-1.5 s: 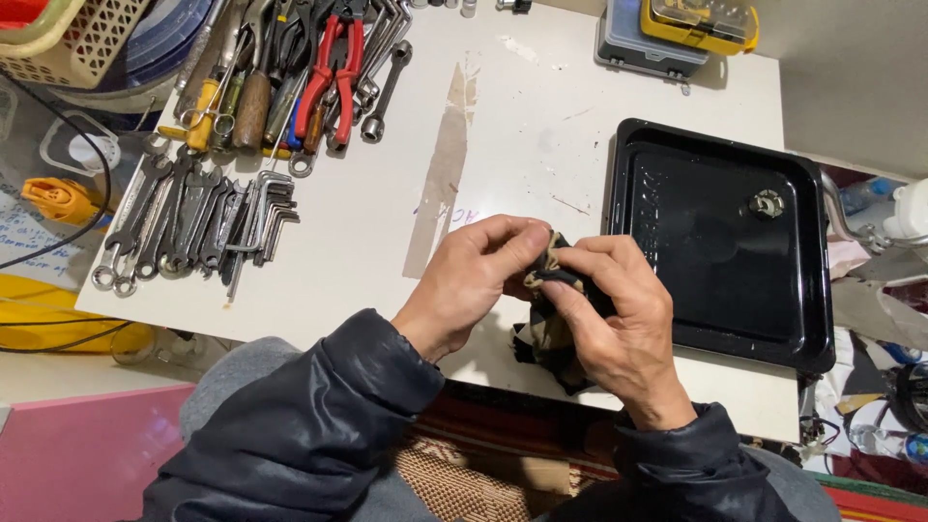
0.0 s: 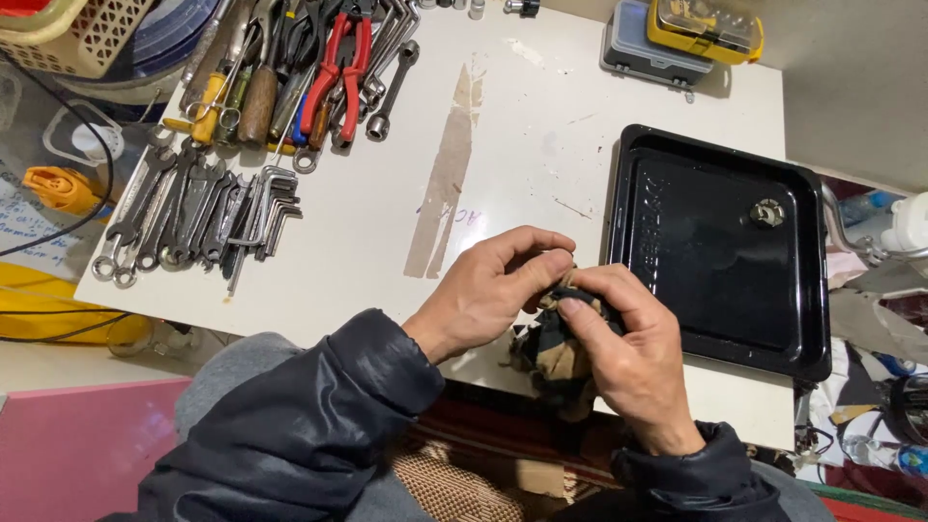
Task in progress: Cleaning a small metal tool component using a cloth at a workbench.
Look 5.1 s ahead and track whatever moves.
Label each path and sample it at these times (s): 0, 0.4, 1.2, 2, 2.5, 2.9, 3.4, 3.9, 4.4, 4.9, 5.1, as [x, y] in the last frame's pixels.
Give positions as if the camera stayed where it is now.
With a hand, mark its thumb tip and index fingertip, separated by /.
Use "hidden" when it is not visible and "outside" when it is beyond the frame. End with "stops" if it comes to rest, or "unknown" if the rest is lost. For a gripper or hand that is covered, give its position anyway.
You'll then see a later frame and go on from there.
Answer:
black and tan cloth: [558, 345] [574, 377] [568, 370] [592, 324] [555, 342] [578, 337] [561, 327] [575, 321] [554, 307] [561, 342] [571, 302]
small notched metal ring: hidden [569, 271] [565, 261] [541, 252] [544, 247] [546, 244] [546, 256] [548, 256] [552, 246] [565, 242] hidden
left hand: [565, 260]/[576, 253] [569, 287]/[591, 257] [570, 276]/[575, 238] [532, 207]/[560, 239] [562, 240]/[558, 250] [545, 217]/[558, 214] [544, 209]/[544, 247] [547, 214]/[545, 263] [552, 231]/[569, 235] [561, 244]/[569, 212] [559, 238]/[570, 218]
right hand: [566, 303]/[560, 285] [598, 293]/[579, 268] [586, 291]/[574, 272] [637, 269]/[633, 239] [560, 286]/[555, 271] [617, 263]/[610, 244] [551, 286]/[569, 254] [608, 255]/[611, 234] [553, 280]/[555, 255] [583, 283]/[569, 265] [576, 280]/[598, 241]

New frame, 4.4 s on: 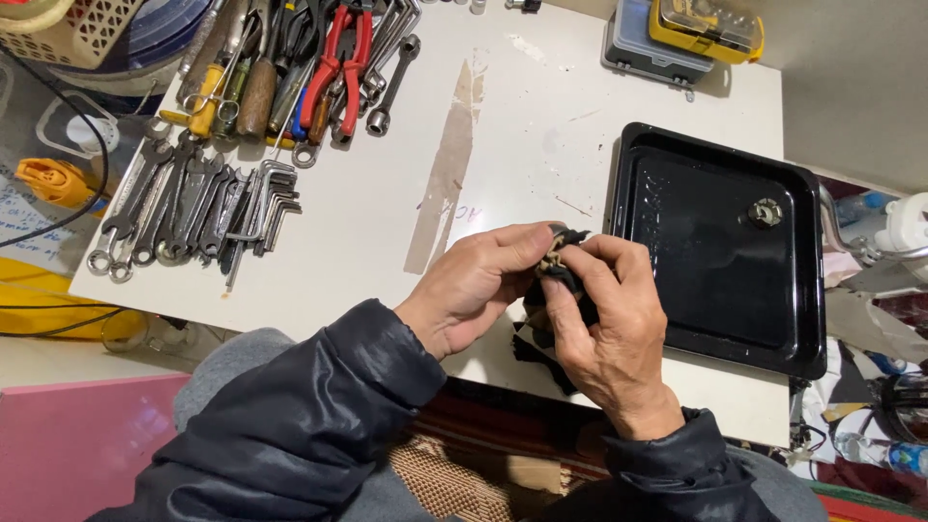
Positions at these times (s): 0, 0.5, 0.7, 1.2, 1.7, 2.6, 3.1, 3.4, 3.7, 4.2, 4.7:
black and tan cloth: [554, 302] [561, 337] [571, 297] [561, 280] [563, 295] [559, 258] [553, 300] [595, 272] [558, 286] [538, 303] [550, 327]
small notched metal ring: [552, 241] [566, 237] hidden hidden hidden [504, 258] [500, 253] [505, 237] [528, 257] [543, 257] [558, 257]
left hand: [553, 226]/[570, 230] [562, 239]/[570, 207] [560, 233]/[571, 213] [544, 242]/[546, 263] [552, 279]/[566, 270] [513, 205]/[520, 204] [522, 204]/[531, 222] [502, 199]/[534, 213] [541, 216]/[554, 225] [544, 217]/[540, 266] [563, 261]/[564, 240]
right hand: [553, 275]/[556, 250] [583, 278]/[569, 260] [577, 275]/[599, 236] [589, 265]/[591, 240] [598, 271]/[599, 242] [660, 259]/[616, 258] [587, 290]/[582, 297] [603, 278]/[607, 275] [567, 268]/[575, 250] [545, 290]/[545, 276] [571, 279]/[587, 274]

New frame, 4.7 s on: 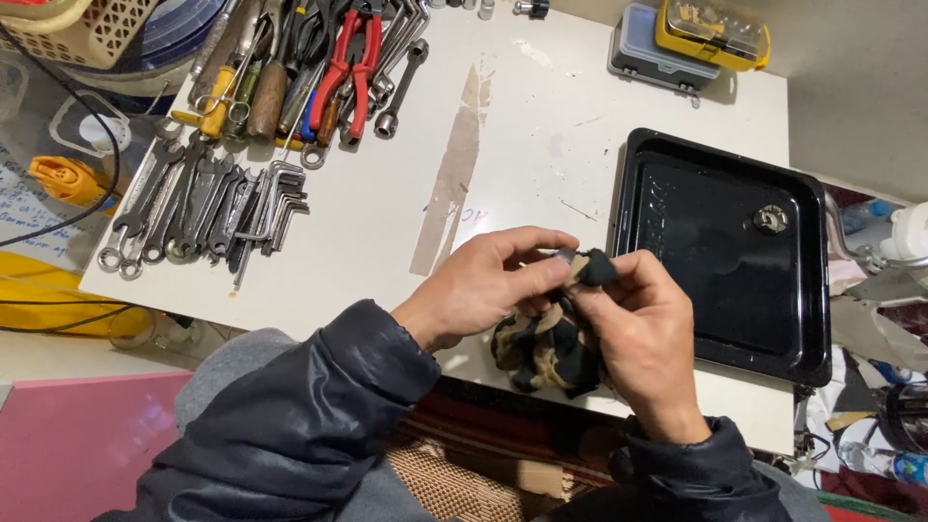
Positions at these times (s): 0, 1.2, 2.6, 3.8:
black and tan cloth: [554, 331] [580, 306] [564, 301] [571, 309]
small notched metal ring: [563, 261] [542, 263] hidden [542, 248]
left hand: [568, 265]/[569, 244] [548, 223]/[550, 272] [569, 237]/[564, 242] [545, 215]/[533, 261]
right hand: [576, 283]/[592, 279] [605, 256]/[634, 240] [581, 268]/[580, 247] [606, 256]/[635, 233]

